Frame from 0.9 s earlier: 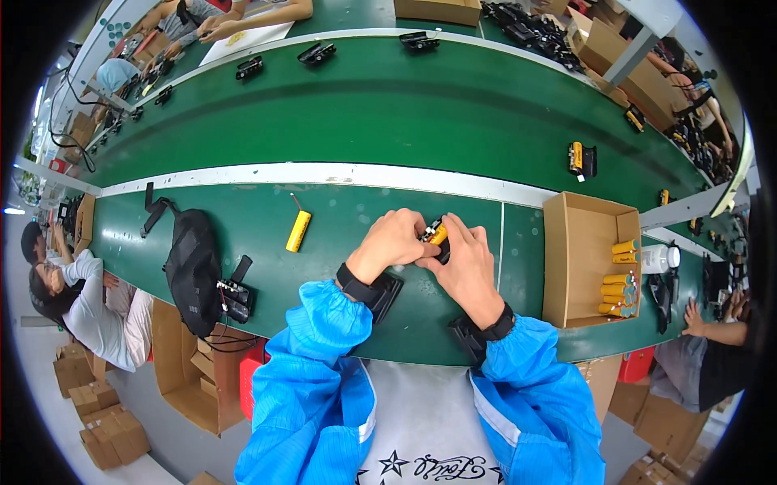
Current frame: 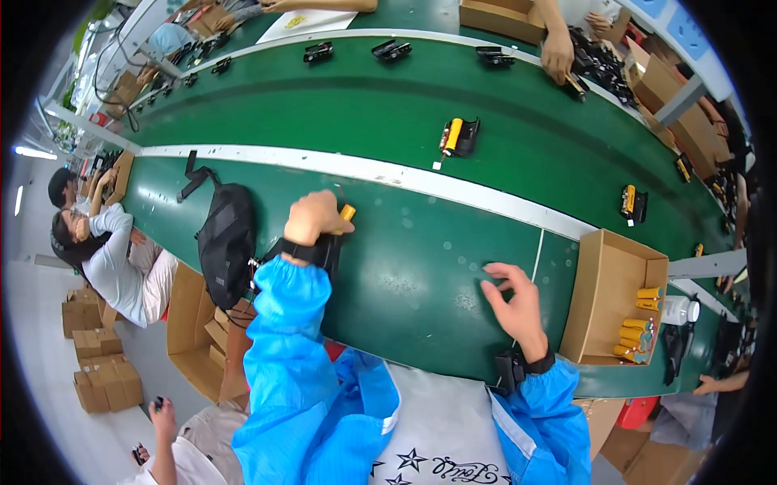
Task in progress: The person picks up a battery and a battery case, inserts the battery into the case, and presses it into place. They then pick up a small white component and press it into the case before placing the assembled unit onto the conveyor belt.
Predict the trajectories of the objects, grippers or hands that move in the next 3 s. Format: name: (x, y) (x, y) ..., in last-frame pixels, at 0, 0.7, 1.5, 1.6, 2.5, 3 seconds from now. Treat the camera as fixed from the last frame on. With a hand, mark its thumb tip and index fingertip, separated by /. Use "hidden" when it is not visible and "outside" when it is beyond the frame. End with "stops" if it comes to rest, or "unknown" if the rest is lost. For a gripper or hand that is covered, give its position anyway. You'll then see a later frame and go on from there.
yellow battery with wire lead: (346, 216) (538, 267) (530, 263) (528, 263) (501, 281) hidden
black battery case: (494, 57) (494, 57) (500, 175) (488, 196) (479, 256) (480, 252)
left hand: (352, 223)/(330, 213) (528, 137)/(522, 130) (471, 168)/(492, 155) (457, 196)/(481, 184) (468, 270)/(460, 230) (470, 273)/(467, 234)
right hand: (485, 287)/(488, 268) (551, 248)/(537, 249) (536, 241)/(540, 239) (537, 241)/(541, 238) (488, 268)/(487, 262) (480, 260)/(481, 253)

